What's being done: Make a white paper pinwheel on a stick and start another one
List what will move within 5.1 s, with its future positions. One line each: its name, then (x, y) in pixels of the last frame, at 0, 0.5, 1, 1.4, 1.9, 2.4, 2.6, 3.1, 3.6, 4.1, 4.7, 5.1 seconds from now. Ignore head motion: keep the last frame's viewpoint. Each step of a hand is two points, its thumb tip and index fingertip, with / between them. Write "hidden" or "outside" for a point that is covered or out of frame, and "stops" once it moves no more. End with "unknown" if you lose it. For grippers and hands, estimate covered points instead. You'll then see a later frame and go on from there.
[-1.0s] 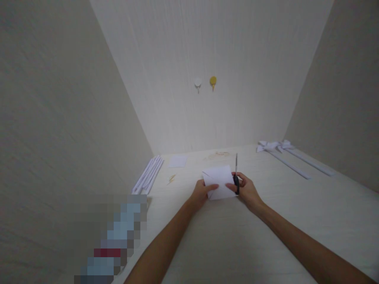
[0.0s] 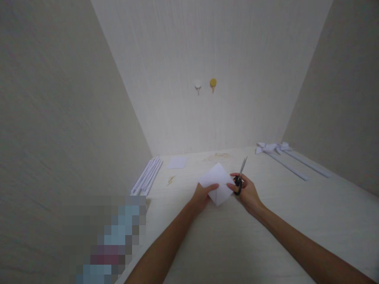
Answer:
white paper square with diagonal slits: (217, 183) (219, 180) (211, 174) (212, 175) (212, 175) (212, 175) (212, 175) (214, 174) (215, 175) (214, 176) (212, 177) (212, 180)
left hand: (220, 185)/(218, 176) (224, 190)/(222, 179) (218, 180)/(217, 179) (222, 183)/(219, 183) (221, 182)/(218, 183) (222, 183)/(219, 184) (222, 183)/(220, 184) (223, 184)/(221, 184) (224, 185)/(222, 184) (224, 186)/(223, 185) (221, 183)/(219, 186) (223, 186)/(220, 191)
right hand: (227, 185)/(232, 176) (231, 180)/(236, 172) (223, 190)/(226, 181) (223, 191)/(226, 181) (222, 194)/(225, 181) (222, 191)/(226, 181) (222, 191)/(226, 181) (222, 190)/(227, 181) (222, 191)/(227, 181) (223, 189)/(228, 180) (224, 188)/(227, 180) (225, 187)/(229, 179)

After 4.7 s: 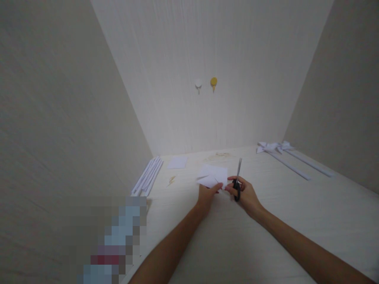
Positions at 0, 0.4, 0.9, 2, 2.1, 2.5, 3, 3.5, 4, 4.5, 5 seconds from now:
white paper square with diagonal slits: (213, 177) (213, 180) (203, 178) (195, 174) (195, 174) (195, 174) (195, 174) (195, 174) (194, 174) (208, 177) (213, 177)
black-handled scissors: (237, 180) (239, 179) (229, 182) (224, 189) (224, 189) (224, 189) (224, 190) (224, 189) (224, 188) (233, 178) (234, 179)
left hand: (222, 183)/(220, 186) (224, 186)/(221, 191) (214, 179)/(213, 182) (207, 175)/(206, 175) (206, 175)/(206, 175) (206, 175)/(206, 176) (206, 175)/(206, 176) (206, 175)/(206, 176) (205, 174)/(205, 175) (219, 184)/(221, 188) (226, 191)/(225, 192)
right hand: (225, 188)/(228, 180) (226, 187)/(230, 179) (225, 187)/(225, 182) (224, 194)/(221, 192) (225, 194)/(222, 193) (224, 195)/(221, 193) (224, 195)/(222, 193) (225, 195)/(221, 194) (224, 192)/(222, 191) (228, 184)/(229, 178) (226, 189)/(229, 179)

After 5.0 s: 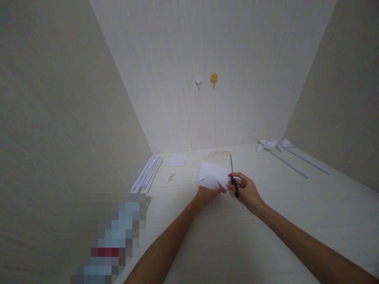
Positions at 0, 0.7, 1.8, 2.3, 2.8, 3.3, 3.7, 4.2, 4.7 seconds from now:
left hand: (225, 188)/(225, 189) (226, 190)/(225, 184) (226, 188)/(224, 189) (227, 189)/(224, 187) (227, 190)/(222, 189) (228, 191)/(223, 191) (227, 191)/(224, 191) (228, 192)/(224, 185) (227, 191)/(224, 181)

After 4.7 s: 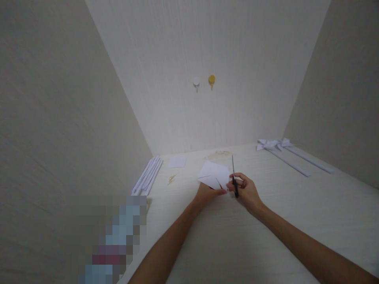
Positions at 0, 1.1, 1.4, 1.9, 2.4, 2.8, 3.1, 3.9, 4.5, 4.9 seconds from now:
black-handled scissors: (234, 177) (236, 175) (243, 172) (238, 175) (231, 178) stops
left hand: (227, 192)/(225, 182) (210, 177)/(212, 174) (216, 182)/(216, 178) (225, 183)/(222, 176) (219, 179)/(214, 173) (217, 178)/(213, 171) (218, 178)/(213, 173) (219, 178)/(216, 177) (220, 179)/(216, 173) (221, 180)/(216, 174)
right hand: (226, 186)/(230, 177) (229, 182)/(233, 174) (235, 177)/(238, 170) (229, 182)/(233, 176) (225, 189)/(228, 179) (223, 193)/(226, 181) (222, 194)/(226, 181) (222, 193)/(226, 181) (222, 191)/(227, 180) (223, 190)/(227, 180)

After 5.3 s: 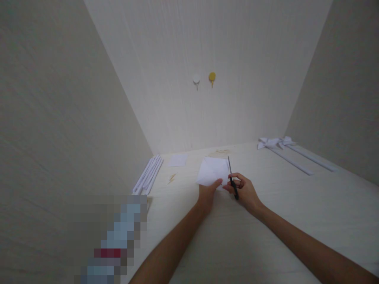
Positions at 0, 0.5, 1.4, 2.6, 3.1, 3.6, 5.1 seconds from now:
white paper square with diagonal slits: (213, 172) (215, 173) (193, 169) (194, 168) (194, 168) (194, 169) (213, 172)
black-handled scissors: (232, 178) (234, 178) (223, 188) (222, 188) (223, 188) (223, 187) (232, 177)
left hand: (221, 179)/(217, 174) (225, 182)/(220, 175) (202, 170)/(202, 171) (204, 171)/(205, 173) (204, 171)/(205, 173) (204, 171)/(203, 172) (223, 181)/(219, 175)
right hand: (223, 187)/(228, 179) (225, 186)/(229, 178) (220, 194)/(220, 193) (220, 197)/(219, 194) (220, 195)/(220, 196) (220, 194)/(221, 191) (224, 189)/(228, 180)

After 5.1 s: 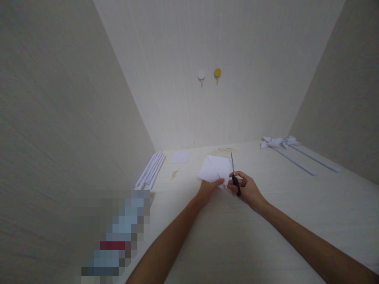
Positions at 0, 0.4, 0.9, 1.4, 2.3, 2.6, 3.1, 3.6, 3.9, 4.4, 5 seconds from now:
black-handled scissors: (234, 175) (234, 175) (235, 176) (236, 174) (236, 175) (236, 175) (235, 177) (236, 175) (234, 176) (237, 175) (250, 169)
left hand: (225, 178)/(221, 172) (225, 179)/(222, 172) (225, 180)/(222, 172) (226, 182)/(224, 176) (226, 184)/(225, 175) (226, 184)/(227, 178) (227, 185)/(233, 178) (225, 182)/(226, 175) (223, 178)/(221, 174) (224, 178)/(221, 177) (217, 174)/(217, 171)
right hand: (226, 186)/(230, 177) (227, 187)/(230, 177) (226, 188)/(231, 178) (227, 185)/(232, 176) (227, 185)/(232, 177) (226, 186)/(232, 177) (225, 187)/(232, 179) (226, 185)/(232, 176) (226, 186)/(231, 177) (227, 184)/(232, 177) (236, 174)/(242, 169)

